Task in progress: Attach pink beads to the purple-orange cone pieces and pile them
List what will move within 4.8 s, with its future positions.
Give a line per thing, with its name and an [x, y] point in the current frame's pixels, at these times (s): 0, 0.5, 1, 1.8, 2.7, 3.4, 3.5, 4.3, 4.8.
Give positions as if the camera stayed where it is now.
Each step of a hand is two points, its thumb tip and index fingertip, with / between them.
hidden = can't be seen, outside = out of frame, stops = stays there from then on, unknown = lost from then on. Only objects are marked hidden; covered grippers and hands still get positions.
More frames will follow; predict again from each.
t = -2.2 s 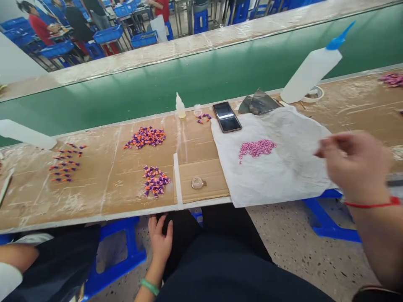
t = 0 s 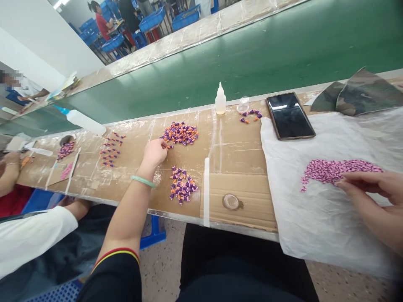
purple-orange cone piece: [167, 146] [161, 144] [191, 161] hidden hidden [313, 270] [302, 264] [241, 235] [221, 225]
small pink bead: hidden hidden [359, 186] [348, 242] hidden hidden hidden hidden hidden
left hand: [165, 150]/[167, 148] [163, 144]/[164, 143] [193, 160]/[190, 160] [341, 246]/[346, 255] [362, 290]/outside [336, 274]/[336, 289] [322, 267]/[324, 284] [253, 250]/[253, 264] [224, 229]/[223, 229]

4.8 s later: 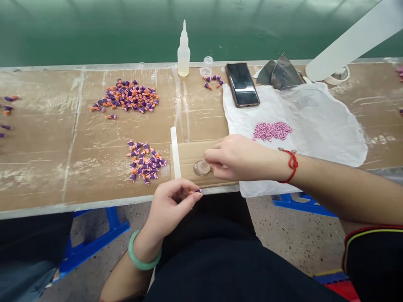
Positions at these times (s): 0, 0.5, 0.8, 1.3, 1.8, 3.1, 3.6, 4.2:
purple-orange cone piece: [196, 192] [195, 181] [195, 184] [198, 188] [185, 184] [199, 197] [212, 202] [217, 202]
small pink bead: hidden hidden hidden hidden hidden [203, 193] [215, 198] [219, 198]
left hand: [199, 194]/[198, 195] [200, 182]/[204, 186] [201, 183]/[202, 192] [203, 185]/[205, 196] [187, 180]/[185, 185] [201, 201]/[197, 197] [213, 208]/[209, 203] [218, 207]/[214, 203]
right hand: [213, 165]/[222, 168] [213, 177]/[223, 179] [212, 182]/[221, 187] [213, 184]/[216, 189] [212, 168]/[221, 169] [213, 192]/[221, 196] [225, 198]/[226, 206] [228, 201]/[233, 211]

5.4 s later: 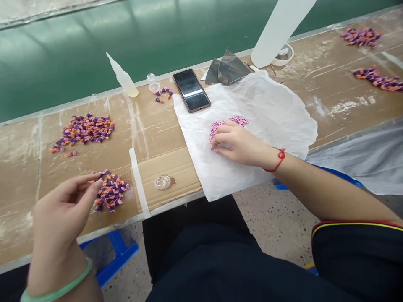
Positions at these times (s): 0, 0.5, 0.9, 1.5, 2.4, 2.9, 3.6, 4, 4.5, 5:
purple-orange cone piece: [72, 154] [72, 154] [72, 154] [72, 154] [72, 154] [72, 154] [72, 154] [72, 154] [71, 160] [66, 170]
small pink bead: hidden hidden hidden [210, 168] [200, 204] [196, 207] [190, 213] hidden hidden hidden
left hand: [104, 183]/[101, 180] [113, 183]/[109, 177] [111, 187]/[109, 180] [189, 204]/[196, 205] [195, 203]/[200, 213] [196, 219]/[202, 222] [181, 212]/[183, 227] [158, 203]/[161, 214] [71, 162]/[70, 162] [63, 172]/[61, 174]
right hand: [216, 147]/[216, 152] [215, 147]/[214, 152] [215, 148]/[217, 153] [211, 164]/[212, 170] [203, 200]/[208, 210] [202, 217]/[212, 221] [197, 211]/[204, 225] [182, 202]/[186, 218] [184, 186]/[189, 194] [186, 183]/[195, 183]

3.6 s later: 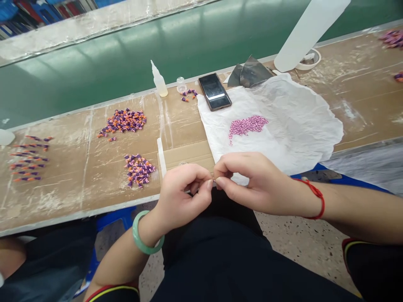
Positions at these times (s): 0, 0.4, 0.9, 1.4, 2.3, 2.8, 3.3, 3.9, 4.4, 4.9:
purple-orange cone piece: [113, 139] [113, 139] [111, 143] [111, 148] [170, 195] [168, 191] [162, 190] [161, 196] [160, 196] [162, 200]
small pink bead: [214, 180] hidden hidden hidden hidden hidden hidden [162, 194] [160, 194] [163, 198]
left hand: [207, 179]/[207, 190] [187, 171]/[189, 181] [111, 144]/[111, 144] [111, 148]/[109, 149] [172, 196]/[170, 197] [171, 192]/[169, 193] [160, 190]/[160, 191] [159, 202]/[159, 199] [159, 202]/[156, 201] [162, 205]/[160, 203]
right hand: [220, 179]/[226, 188] [207, 172]/[211, 182] [207, 165]/[211, 171] [208, 164]/[215, 166] [186, 163]/[193, 165] [184, 164]/[192, 165] [177, 170]/[185, 170] [168, 196]/[176, 197] [166, 196]/[172, 200] [171, 200]/[175, 208]

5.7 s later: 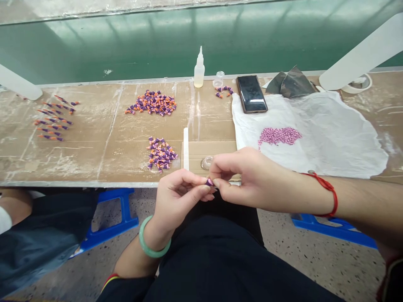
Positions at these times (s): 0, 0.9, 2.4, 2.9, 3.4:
purple-orange cone piece: hidden hidden [132, 112] [136, 125] [161, 165]
left hand: [214, 186]/[207, 184] [218, 190]/[210, 186] [132, 115]/[133, 116] [138, 128]/[135, 130] [169, 167]/[160, 171]
right hand: [215, 183]/[223, 190] [224, 186]/[230, 195] unknown

